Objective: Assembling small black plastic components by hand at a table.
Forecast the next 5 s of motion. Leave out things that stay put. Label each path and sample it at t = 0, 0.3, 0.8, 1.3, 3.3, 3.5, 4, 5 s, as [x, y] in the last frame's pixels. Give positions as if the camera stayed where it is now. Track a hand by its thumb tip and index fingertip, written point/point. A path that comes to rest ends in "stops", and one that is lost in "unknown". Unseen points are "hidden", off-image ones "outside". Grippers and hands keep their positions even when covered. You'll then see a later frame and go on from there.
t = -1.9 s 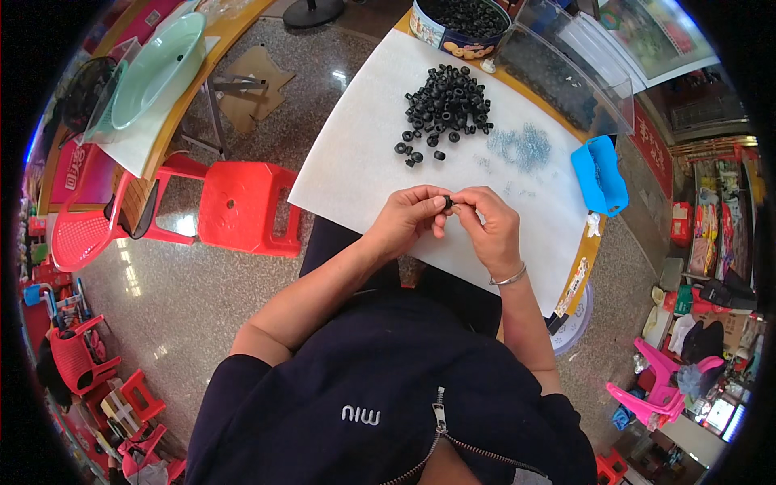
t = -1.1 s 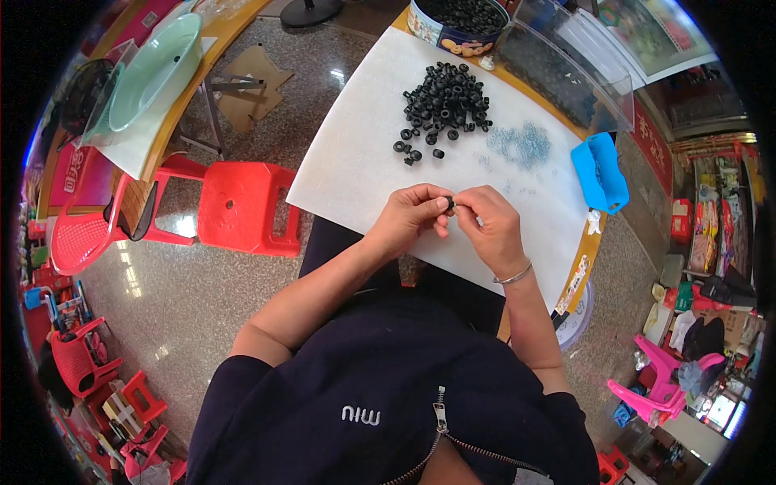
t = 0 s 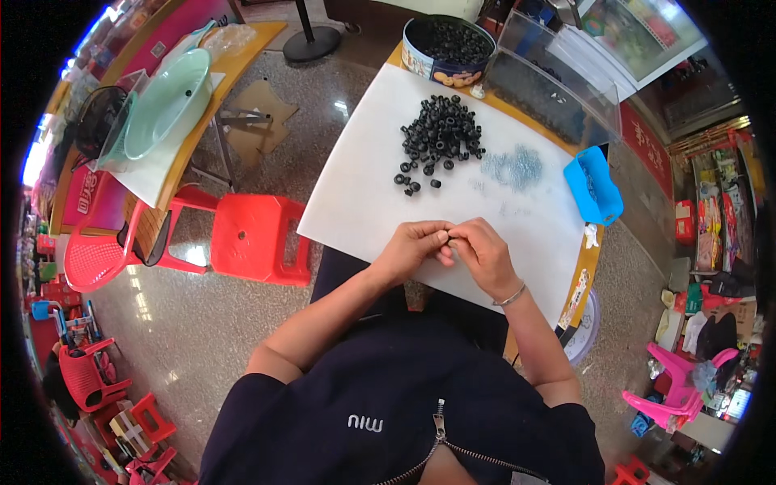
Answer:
black plastic cap: [415, 186] [415, 186] [415, 186] [415, 186] [415, 186] [415, 185] [442, 215] [437, 229]
left hand: [446, 233]/[457, 232] [450, 237]/[460, 237] [446, 233]/[456, 239] [449, 235]/[460, 237] [435, 225]/[456, 232] [436, 227]/[455, 234] [423, 210]/[438, 212] [431, 227]/[436, 223]
right hand: [459, 241]/[456, 235] [456, 241]/[453, 233] [446, 232]/[438, 222] [464, 215]/[441, 217] [450, 188]/[449, 179] [423, 192]/[423, 182] [448, 222]/[445, 213] [458, 238]/[456, 226]

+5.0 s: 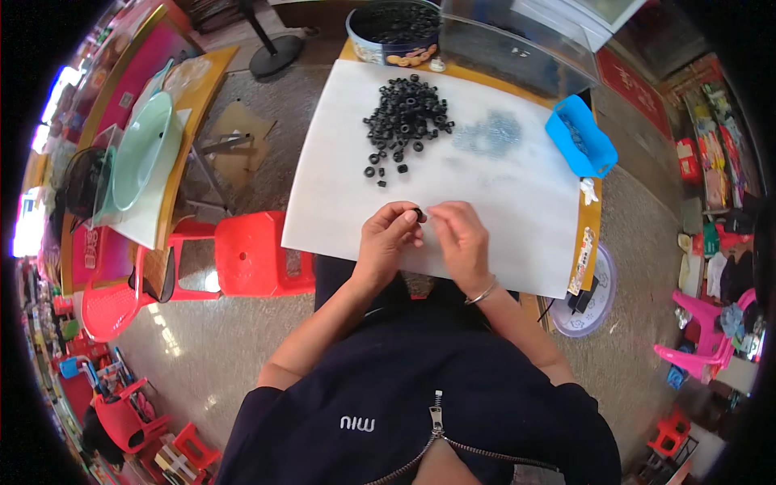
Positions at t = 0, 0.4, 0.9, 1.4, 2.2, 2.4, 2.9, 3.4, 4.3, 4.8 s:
black plastic cap: [418, 215] [395, 226] [421, 216] [427, 209] [428, 222] [420, 220] [382, 217] [380, 213] [392, 218] [392, 219]
small black plastic plunger: [382, 183] [382, 183] [382, 183] [382, 183] [382, 183] [382, 183] [382, 182] [393, 196] [391, 219] [391, 220]
tiny metal spring: hidden hidden hidden [456, 193] [431, 221] [423, 220] [384, 216] [384, 212] hidden hidden
left hand: [412, 214]/[417, 208] [389, 222]/[396, 219] [415, 211]/[424, 211] [421, 204]/[429, 204] [420, 215]/[434, 214] [411, 213]/[427, 211] [372, 212]/[389, 207] [373, 209]/[387, 205] [385, 216]/[397, 211] [386, 216]/[398, 215]
right hand: [441, 220]/[436, 208] [441, 176]/[441, 171] [467, 168]/[469, 166] [461, 196]/[461, 192] [437, 223]/[438, 216] [448, 210]/[450, 206] [397, 186]/[395, 177] [404, 200]/[404, 193] [405, 218]/[400, 211] [407, 218]/[400, 212]

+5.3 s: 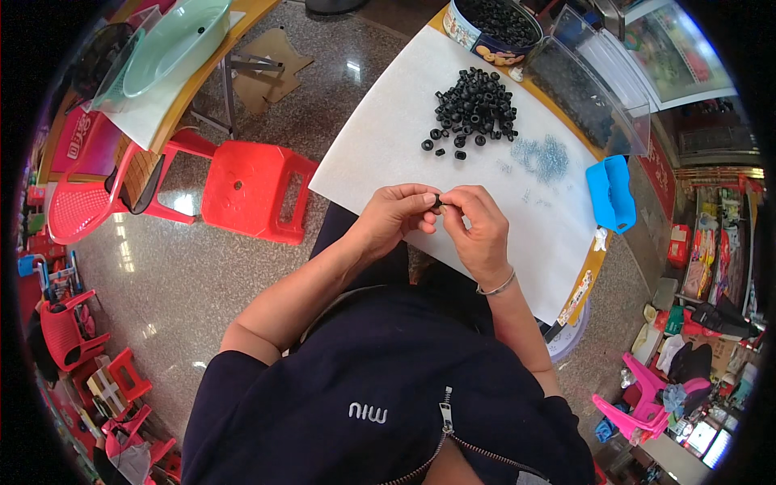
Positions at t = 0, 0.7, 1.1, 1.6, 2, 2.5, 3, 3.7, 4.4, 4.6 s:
black plastic cap: [436, 201] [443, 214] hidden hidden hidden hidden hidden [635, 102] hidden hidden
black plastic cap: [460, 155] [460, 155] [460, 155] [460, 155] [460, 155] [460, 155] [460, 155] [460, 155] [462, 154] [480, 162]
left hand: [431, 195]/[440, 198] [435, 212]/[446, 210] [451, 226]/[452, 223] [469, 218]/[470, 233] [490, 226]/[495, 229] [482, 219]/[487, 222] [473, 208]/[480, 221] [463, 181]/[469, 189] [462, 184]/[464, 197] [457, 180]/[463, 192]
right hand: [451, 203]/[448, 196] [454, 222]/[456, 216] [454, 232]/[456, 222] [476, 216]/[463, 209] [511, 207]/[485, 203] [508, 196]/[473, 205] [494, 198]/[470, 199] [634, 103]/[640, 101] [464, 160]/[468, 152] [481, 167]/[485, 163]

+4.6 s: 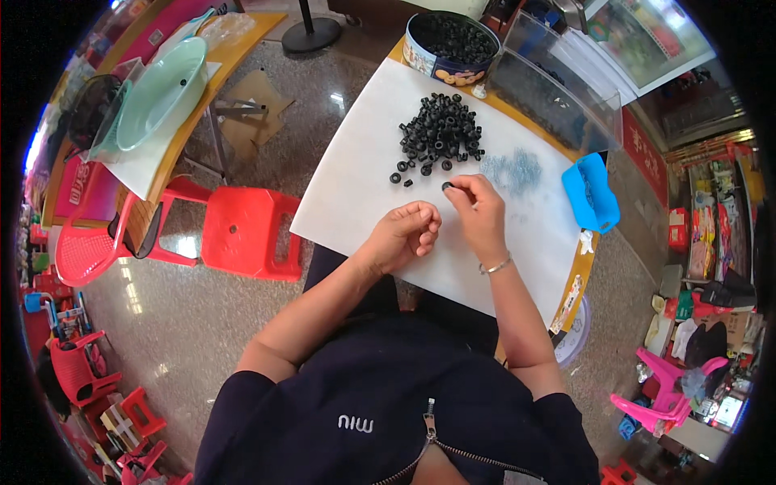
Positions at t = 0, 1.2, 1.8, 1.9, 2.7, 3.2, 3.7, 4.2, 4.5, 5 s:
black plastic cap: [447, 187] [433, 220] [435, 220] [435, 219] [443, 221] [436, 244] [411, 217] [423, 223] [424, 225] [422, 230]
small black plastic plunger: [407, 183] [407, 183] [407, 183] [407, 183] [407, 183] [407, 183] [427, 192] [429, 223] [430, 225] [427, 230]
tiny metal spring: hidden hidden [505, 201] [493, 213] [446, 221] [438, 243] [413, 217] hidden hidden hidden
left hand: [426, 208]/[434, 218] [426, 205]/[441, 216] [427, 206]/[442, 216] [428, 207]/[442, 215] [434, 215]/[447, 215] [429, 237]/[444, 236] [402, 212]/[418, 209] [414, 219]/[426, 216] stops
right hand: [450, 192]/[453, 187] [481, 184]/[482, 182] [509, 202]/[507, 200] [503, 211]/[499, 208] [452, 224]/[451, 220] [435, 191]/[436, 185] [431, 198]/[432, 192] [440, 226]/[435, 217] [442, 227]/[438, 218] [439, 231]/[432, 223]

